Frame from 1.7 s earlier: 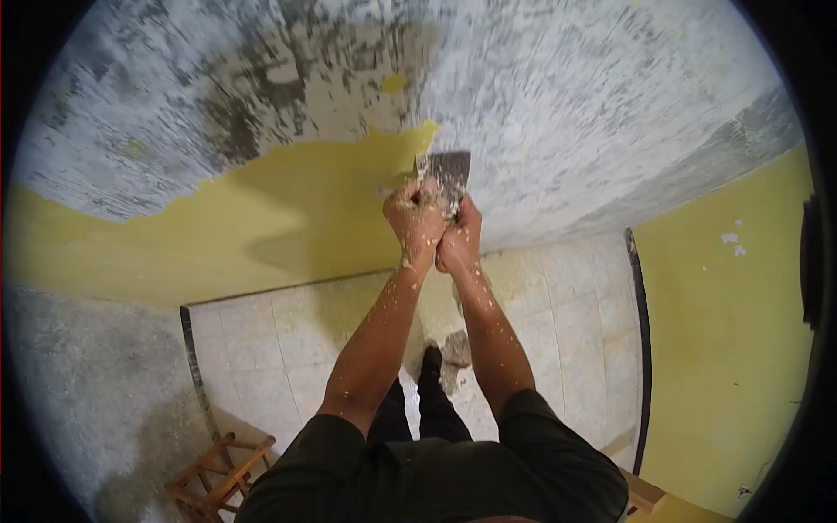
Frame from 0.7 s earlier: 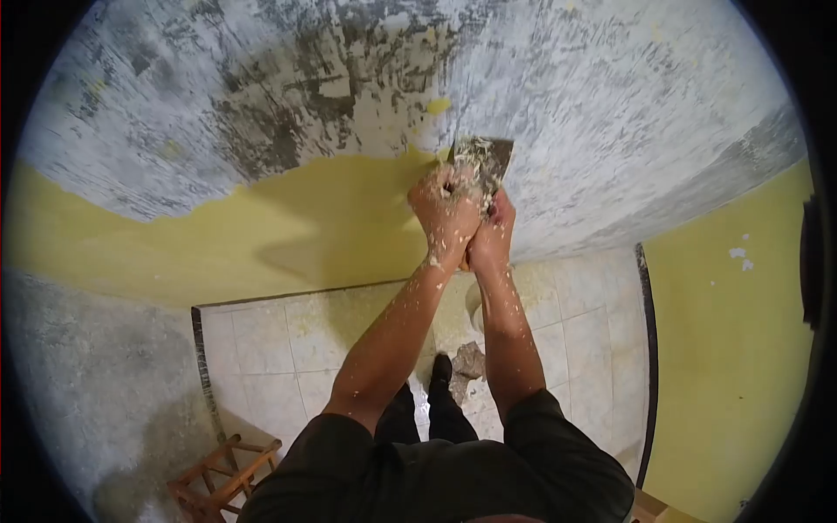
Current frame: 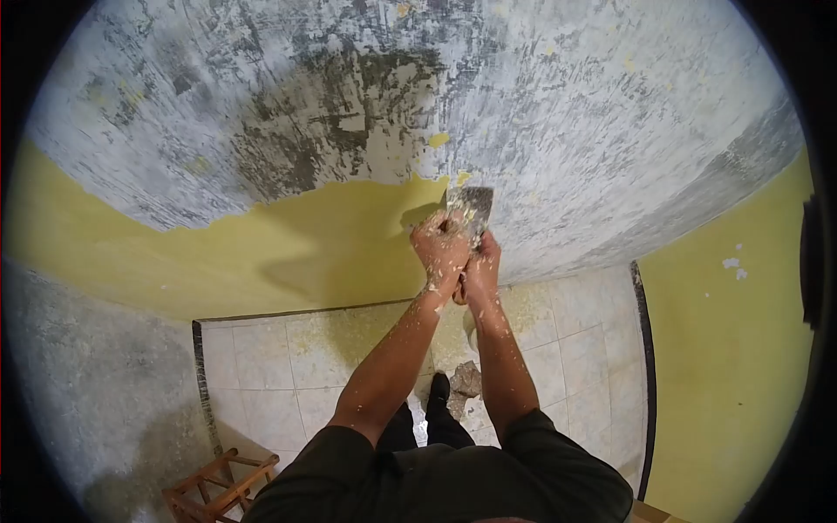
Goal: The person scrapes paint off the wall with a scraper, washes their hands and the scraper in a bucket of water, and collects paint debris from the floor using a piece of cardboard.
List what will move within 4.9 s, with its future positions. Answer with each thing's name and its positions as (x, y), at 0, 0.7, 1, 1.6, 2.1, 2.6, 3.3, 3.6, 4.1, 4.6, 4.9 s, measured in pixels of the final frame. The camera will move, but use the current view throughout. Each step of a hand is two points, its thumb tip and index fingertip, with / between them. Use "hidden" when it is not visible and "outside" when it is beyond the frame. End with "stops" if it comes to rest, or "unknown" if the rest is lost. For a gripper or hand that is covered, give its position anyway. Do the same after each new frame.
metal paint scraper: (467, 226) (484, 203) (473, 232) (482, 214) (451, 202) (476, 270) (519, 487) (564, 375) (544, 404) (527, 426) (477, 429)
left hand: (457, 214)/(451, 230) (469, 203)/(465, 216) (462, 220)/(459, 233) (468, 200)/(461, 217) (438, 185)/(428, 206) (427, 263)/(417, 269) (290, 420)/(289, 423) (279, 397)/(284, 407) outside (299, 452)/(289, 447) (353, 446)/(350, 431)
right hand: (461, 232)/(463, 215) (481, 213)/(473, 201) (474, 242)/(472, 232) (475, 219)/(477, 206) (444, 217)/(445, 200) (475, 283)/(476, 279) (512, 478)/(509, 473) (556, 386)/(562, 378) (540, 473)/(542, 477) (519, 434)/(523, 428) (474, 444)/(474, 435)

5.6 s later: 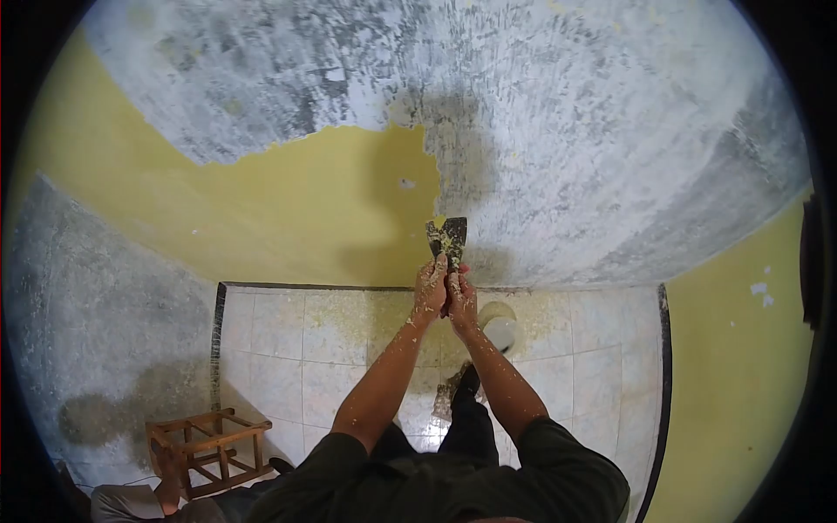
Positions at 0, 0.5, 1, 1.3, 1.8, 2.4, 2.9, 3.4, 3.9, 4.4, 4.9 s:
metal paint scraper: (452, 251) (455, 224) (458, 224) (457, 224) (457, 228) (460, 226) (457, 217) (458, 207) (456, 195) (455, 202) (452, 203)
left hand: (443, 255)/(460, 267) (449, 227)/(452, 237) (455, 234)/(452, 240) (452, 228)/(453, 240) (451, 231)/(452, 248) (456, 225)/(461, 241) (453, 218)/(460, 234) (454, 215)/(458, 229) (451, 195)/(458, 214) (449, 202)/(456, 220) (447, 199)/(454, 220)
right hand: (451, 273)/(441, 280) (452, 244)/(443, 246) (452, 245)/(443, 246) (455, 245)/(442, 253) (452, 251)/(444, 255) (459, 243)/(446, 249) (453, 239)/(444, 237) (450, 234)/(443, 235) (449, 229)/(447, 222) (451, 230)/(450, 222) (444, 231)/(446, 220)

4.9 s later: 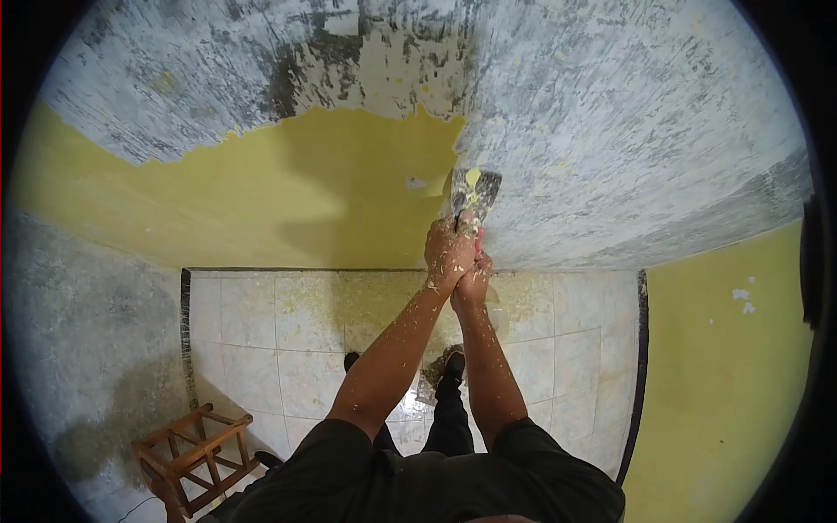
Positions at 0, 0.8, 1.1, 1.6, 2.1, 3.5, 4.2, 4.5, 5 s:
metal paint scraper: (473, 212) (488, 185) (469, 267) (569, 390) (551, 407) (552, 376) (451, 232) (459, 235) (458, 235)
left hand: (472, 210)/(475, 233) (486, 202)/(485, 216) (414, 286)/(416, 276) (282, 458)/(278, 454) (303, 424)/(299, 418) (321, 421)/(319, 416) (436, 247)/(442, 245) (451, 241)/(460, 258) (455, 241)/(460, 262)
right hand: (462, 245)/(461, 229) (480, 228)/(466, 225) (472, 300)/(471, 297) (557, 398)/(556, 400) (546, 410)/(542, 417) (545, 390)/(538, 391) (449, 258)/(442, 248) (448, 266)/(449, 253) (445, 270)/(445, 259)

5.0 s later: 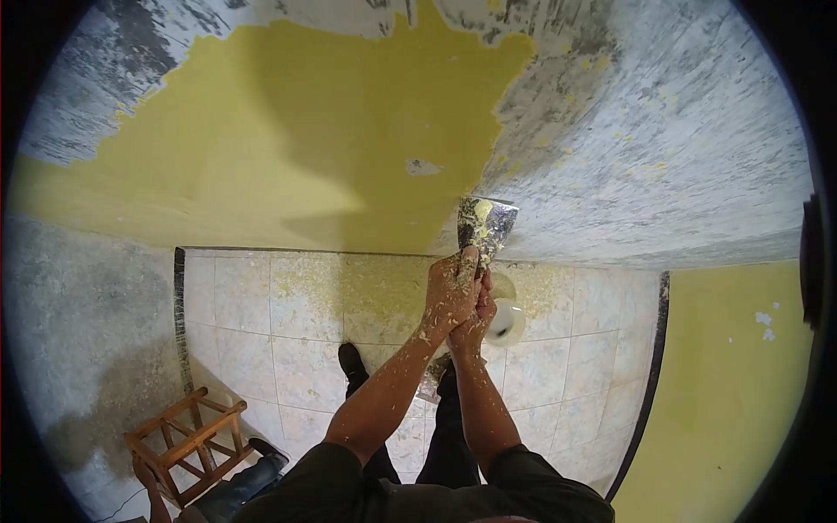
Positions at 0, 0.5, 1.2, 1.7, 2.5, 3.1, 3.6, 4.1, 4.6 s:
metal paint scraper: (481, 239) (475, 238) (483, 237) (474, 238) (477, 235) (482, 232) (484, 234) (493, 224) (499, 212)
left hand: (477, 251)/(482, 278) (464, 243)/(474, 254) (475, 242)/(477, 266) (468, 250)/(476, 274) (474, 244)/(479, 267) (478, 239)/(484, 266) (492, 261)/(485, 254) (487, 236)/(487, 253) (492, 254)/(486, 235)
right hand: (460, 287)/(460, 269) (465, 273)/(450, 267) (466, 271)/(467, 254) (461, 281)/(459, 263) (468, 272)/(463, 255) (473, 275)/(469, 260) (475, 267)/(474, 248) stops

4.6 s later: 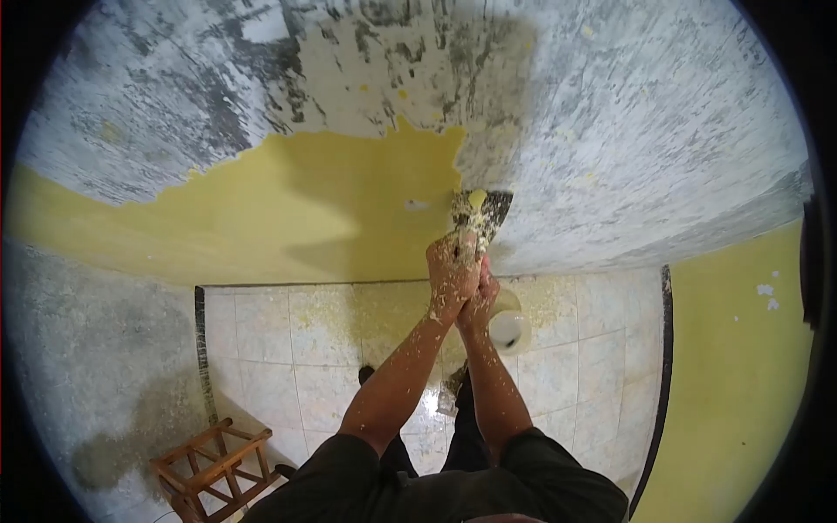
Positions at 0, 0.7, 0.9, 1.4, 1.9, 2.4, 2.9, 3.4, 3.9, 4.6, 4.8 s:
metal paint scraper: (479, 230) (477, 229) (478, 225) (484, 214) (483, 225) (477, 229) (486, 198) (478, 208) (479, 210) (484, 243) (561, 327)
left hand: (477, 263)/(471, 249) (475, 238)/(473, 256) (478, 248)/(470, 244) (477, 224)/(475, 238) (475, 228)/(483, 257) (479, 239)/(480, 257) (478, 228)/(475, 228) (468, 215)/(468, 236) (477, 217)/(477, 241) (455, 252)/(458, 250) (325, 331)/(333, 326)
right hand: (466, 273)/(461, 260) (465, 278)/(460, 265) (464, 274)/(458, 259) (473, 272)/(463, 255) (474, 268)/(462, 258) (469, 275)/(464, 257) (486, 268)/(475, 253) (478, 263)/(463, 244) (480, 256)/(466, 238) (490, 299)/(468, 307) (559, 350)/(549, 345)

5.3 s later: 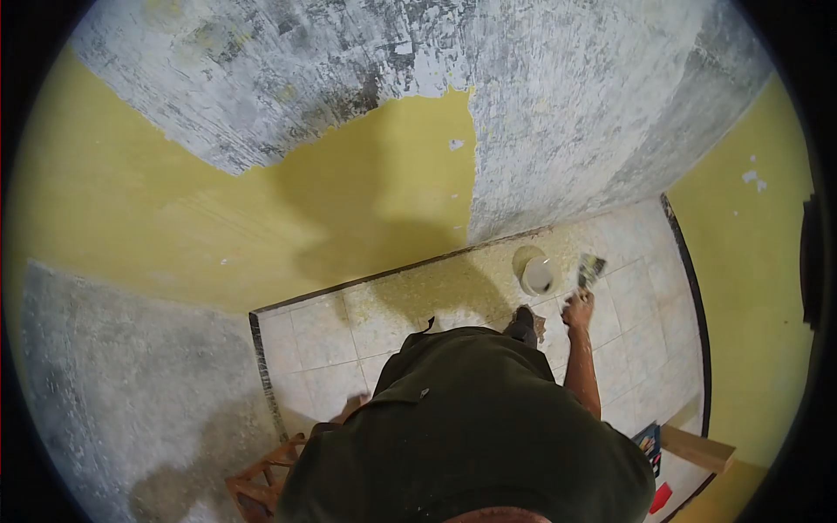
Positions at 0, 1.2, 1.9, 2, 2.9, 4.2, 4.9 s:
metal paint scraper: (586, 280) (495, 70) (460, 71) (459, 71) (469, 81) (573, 408) (610, 249)
left hand: (369, 387)/(365, 392) (508, 78)/(501, 66) (459, 79)/(452, 70) (452, 76)/(445, 68) (454, 82)/(452, 75) (363, 279)/(361, 279) (392, 369)/(379, 362)
right hand: (572, 294)/(579, 289) (478, 56)/(490, 56) (494, 29)/(483, 38) (493, 23)/(482, 42) (508, 51)/(509, 70) (562, 418)/(562, 415) (605, 265)/(606, 268)

